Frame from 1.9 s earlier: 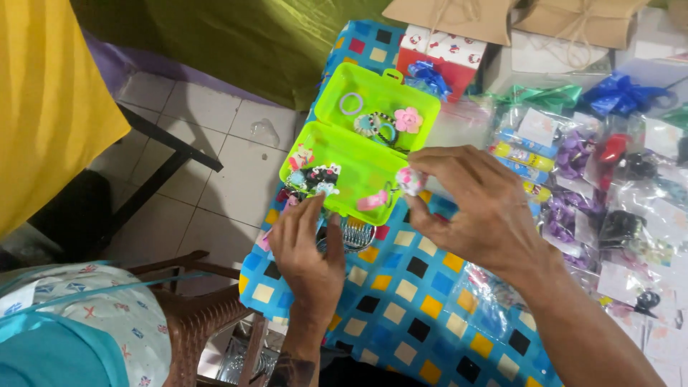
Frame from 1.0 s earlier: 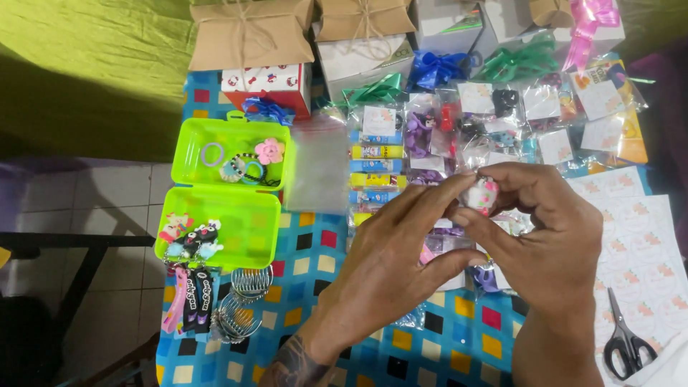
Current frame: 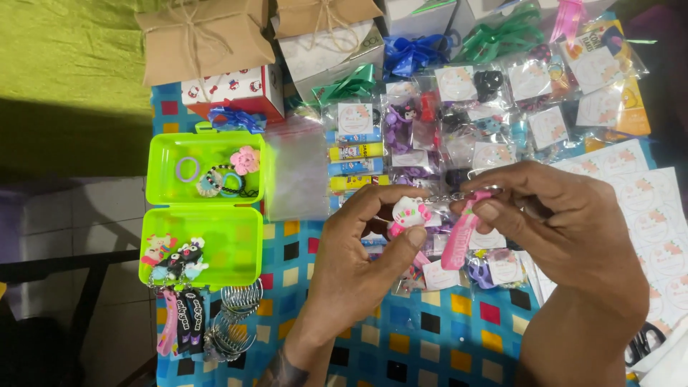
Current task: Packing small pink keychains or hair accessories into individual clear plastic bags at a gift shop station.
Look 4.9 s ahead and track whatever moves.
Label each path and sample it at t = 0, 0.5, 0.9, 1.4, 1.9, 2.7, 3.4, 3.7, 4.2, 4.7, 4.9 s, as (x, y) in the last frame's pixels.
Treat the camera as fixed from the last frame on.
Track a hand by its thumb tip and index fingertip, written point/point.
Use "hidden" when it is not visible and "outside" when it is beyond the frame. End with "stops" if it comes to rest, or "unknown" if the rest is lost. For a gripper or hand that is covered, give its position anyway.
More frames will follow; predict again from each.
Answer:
pink and white cat keychain with pink strap: (439, 218) (432, 218) (443, 216) (475, 225) (472, 230) (465, 233) (502, 220) (486, 219) (496, 209) (498, 195) (504, 201)
small clear plastic zip bag: (400, 312) (400, 312) (400, 312) (400, 312) (400, 312) (400, 312) (400, 312) (372, 297) (371, 288) (404, 276) (425, 263)
left hand: (419, 230)/(422, 198) (414, 224)/(423, 193) (436, 232)/(444, 193) (459, 241)/(463, 207) (446, 240)/(449, 206) (460, 250)/(446, 214) (381, 314)/(346, 271) (360, 309)/(359, 273) (357, 301)/(320, 258) (418, 278)/(416, 268) (423, 268)/(420, 264)
right hand: (483, 208)/(472, 186) (477, 241)/(474, 187) (482, 196)/(490, 178) (497, 191)/(498, 171) (494, 216)/(486, 182) (472, 237)/(455, 203) (511, 209)/(503, 181) (496, 205)/(490, 180) (505, 194)/(503, 171) (513, 178)/(519, 155) (524, 182)/(531, 155)

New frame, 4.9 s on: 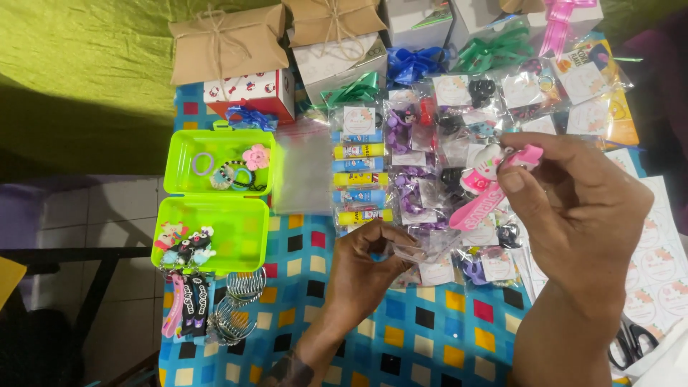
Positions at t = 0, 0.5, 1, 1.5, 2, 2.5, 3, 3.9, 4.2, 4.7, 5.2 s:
pink and white cat keychain with pink strap: (488, 183) (459, 196) (482, 166) (464, 168) (432, 191) (428, 193) (425, 194) (421, 200) (417, 214) (420, 222) (420, 221)
small clear plastic zip bag: (419, 249) (412, 245) (411, 245) (412, 237) (409, 238) (409, 237) (419, 240) (419, 239) (415, 237) (421, 242) (427, 243)
left hand: (417, 253)/(414, 247) (425, 249)/(421, 226) (412, 243)/(417, 235) (417, 246)/(412, 231) (426, 245)/(415, 234) (421, 244)/(416, 237) (425, 258)/(413, 255) (420, 263)/(420, 260) (413, 257)/(415, 255) (420, 260)/(420, 256) (432, 259)/(433, 252)
right hand: (505, 165)/(512, 142) (467, 183)/(470, 160) (500, 148)/(512, 128) (476, 154)/(487, 133) (436, 181)/(439, 158) (427, 188)/(429, 160) (427, 193)/(430, 170) (428, 196)/(430, 172) (423, 214)/(418, 188) (425, 230)/(418, 198) (425, 229)/(413, 200)

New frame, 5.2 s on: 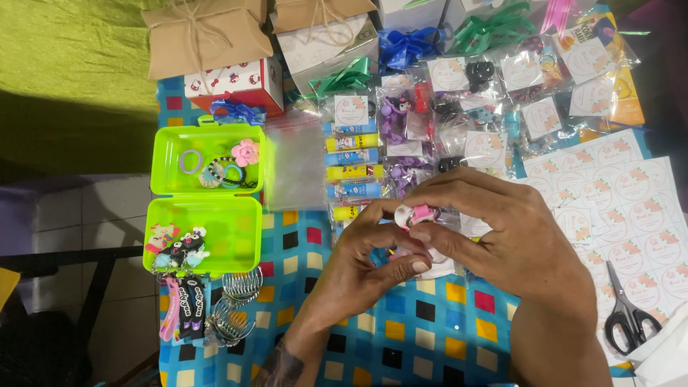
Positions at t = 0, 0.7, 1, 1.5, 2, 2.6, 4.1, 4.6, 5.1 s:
pink and white cat keychain with pink strap: (414, 223) (430, 237) (418, 240) (400, 241) (406, 242) (409, 237) (398, 231) (394, 233) (403, 246)
small clear plastic zip bag: (421, 253) (424, 253) (416, 249) (398, 241) (403, 223) (407, 228) (394, 218) (393, 218) (409, 229)
left hand: (428, 260)/(430, 252) (418, 254)/(417, 250) (408, 235)/(404, 232) (384, 208)/(381, 205) (390, 234)/(383, 193) (407, 236)/(409, 211) (387, 230)/(388, 204) (370, 227)/(374, 208) (380, 234)/(386, 221)
right hand: (420, 230)/(406, 200) (428, 238)/(426, 218) (415, 236)/(416, 220) (401, 223)/(390, 228) (411, 237)/(427, 227) (410, 226)/(403, 204) (429, 204)/(428, 155) (426, 250)/(427, 249) (426, 236)/(425, 217)

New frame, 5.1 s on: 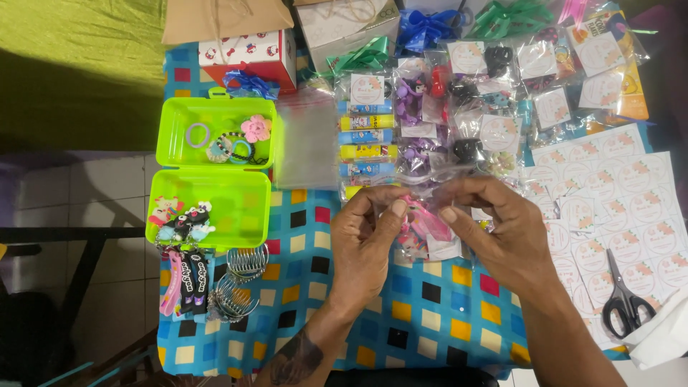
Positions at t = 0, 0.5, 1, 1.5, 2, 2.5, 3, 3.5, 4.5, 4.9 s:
pink and white cat keychain with pink strap: (421, 219) (431, 240) (431, 228) (424, 225) (426, 215) (417, 214) (433, 216) (433, 211) (446, 162) (441, 158)
small clear plastic zip bag: (428, 202) (431, 229) (434, 218) (431, 220) (437, 214) (422, 197) (449, 192) (452, 173) (493, 151) (491, 143)
left hand: (401, 205)/(406, 193) (413, 242)/(427, 235) (411, 223)/(427, 208) (418, 226)/(412, 206) (417, 217)/(415, 202) (395, 199)/(389, 162) (442, 235)/(435, 171) (445, 232)/(422, 170) (440, 182)/(428, 106) (433, 178)/(414, 100)
right hand: (444, 210)/(443, 192) (471, 236)/(463, 228) (471, 218)/(461, 213) (456, 216)/(455, 212) (465, 217)/(472, 210) (449, 205)/(449, 191) (487, 186)/(498, 170) (458, 206)/(451, 160) (541, 168)/(581, 154) (522, 171)/(562, 78)

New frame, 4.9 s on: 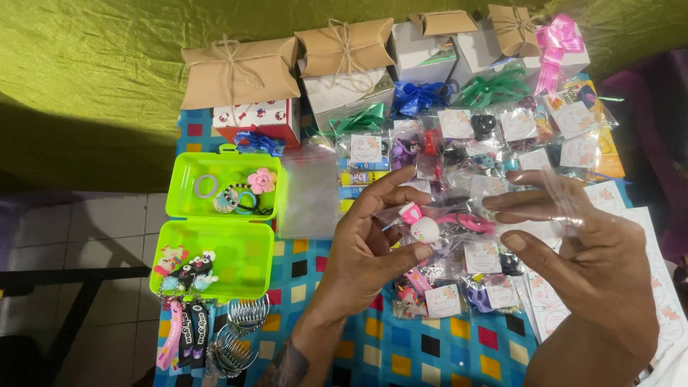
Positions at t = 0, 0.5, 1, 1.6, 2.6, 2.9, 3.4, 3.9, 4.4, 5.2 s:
pink and white cat keychain with pink strap: (434, 226) (420, 207) (413, 205) (401, 203) (393, 190) (400, 197) (394, 193) (392, 193) (392, 187) (382, 190)
small clear plastic zip bag: (478, 215) (462, 208) (453, 214) (447, 214) (433, 202) (435, 202) (433, 204) (430, 203) (429, 200) (420, 199)
left hand: (428, 246)/(409, 173) (421, 229)/(390, 164) (415, 224)/(374, 167) (400, 219)/(362, 169) (381, 202)/(347, 156) (394, 210)/(365, 163) (393, 207)/(360, 161) (366, 199)/(363, 191) (380, 201)/(366, 164) (387, 204)/(365, 168)
right hand: (509, 239)/(536, 164) (468, 253)/(457, 219) (446, 247)/(433, 227) (440, 245)/(432, 228) (449, 227)/(432, 202) (441, 227)/(428, 198) (428, 243)/(421, 211) (429, 241)/(422, 207) (420, 233)/(409, 203) (427, 226)/(414, 204)

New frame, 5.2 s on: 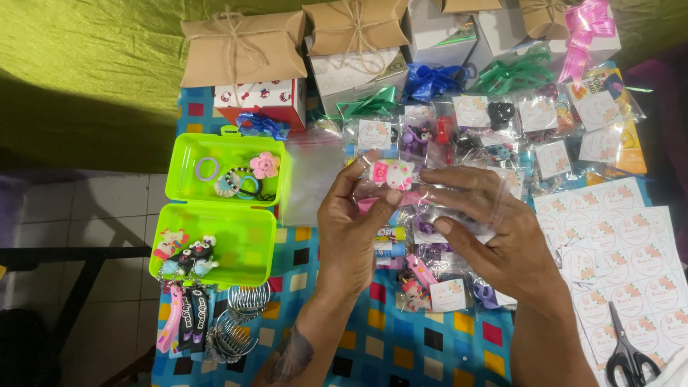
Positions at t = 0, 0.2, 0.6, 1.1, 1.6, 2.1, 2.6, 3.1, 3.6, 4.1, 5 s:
pink and white cat keychain with pink strap: (391, 181) (391, 206) (402, 223) (400, 235) (414, 256) (427, 262) (426, 249) (432, 262) (432, 263) (417, 257) (414, 262)
small clear plastic zip bag: (432, 191) (433, 209) (432, 233) (435, 239) (440, 252) (445, 250) (436, 233) (456, 229) (456, 233) (432, 232) (411, 235)
left hand: (396, 196)/(373, 156) (400, 217)/(377, 178) (400, 236)/(383, 205) (411, 249)/(395, 197) (424, 263)/(401, 202) (428, 271)/(415, 231) (425, 269)/(403, 226) (430, 273)/(413, 220) (435, 277)/(420, 222) (401, 251)/(404, 248) (431, 278)/(401, 218)
right hand: (438, 221)/(426, 197) (444, 236)/(426, 211) (440, 249)/(425, 236) (444, 253)/(423, 237) (458, 252)/(436, 251) (497, 242)/(499, 233) (446, 282)/(465, 223) (452, 259)/(455, 242) (457, 251)/(451, 239) (446, 276)/(444, 262) (449, 285)/(452, 271)

